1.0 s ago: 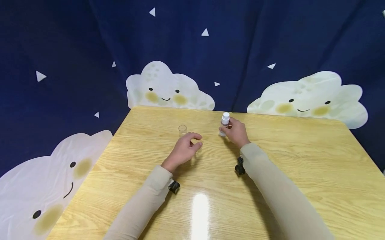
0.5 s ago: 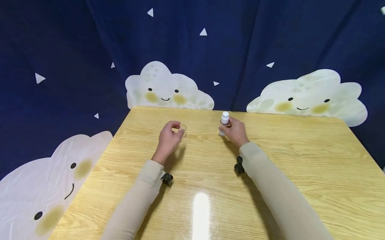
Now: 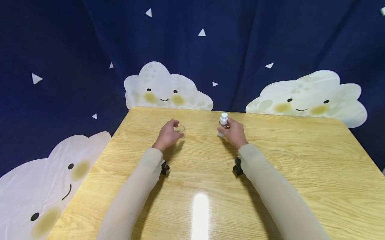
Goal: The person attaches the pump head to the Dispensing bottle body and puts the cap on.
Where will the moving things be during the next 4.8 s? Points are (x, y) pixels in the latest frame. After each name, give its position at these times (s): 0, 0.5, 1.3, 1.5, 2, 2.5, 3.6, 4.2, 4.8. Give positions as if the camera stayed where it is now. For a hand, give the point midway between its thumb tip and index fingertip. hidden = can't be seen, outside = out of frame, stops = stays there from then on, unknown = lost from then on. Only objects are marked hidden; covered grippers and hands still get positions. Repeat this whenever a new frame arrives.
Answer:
clear plastic cap: (181, 131) (181, 131) (181, 130) (181, 130) (181, 128) (185, 124) (203, 120) (210, 121) (209, 117)
left hand: (183, 128) (184, 131) (183, 135) (183, 134) (184, 133) (188, 127) (205, 122) (211, 123) (208, 118)

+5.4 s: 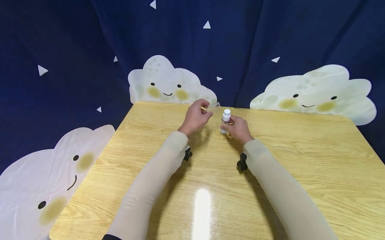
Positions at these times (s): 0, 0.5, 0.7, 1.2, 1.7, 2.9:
clear plastic cap: (213, 107) (220, 104) (220, 105) (224, 105) (226, 109) (227, 112)
left hand: (212, 109) (219, 103) (219, 103) (227, 104) (229, 107) (231, 113)

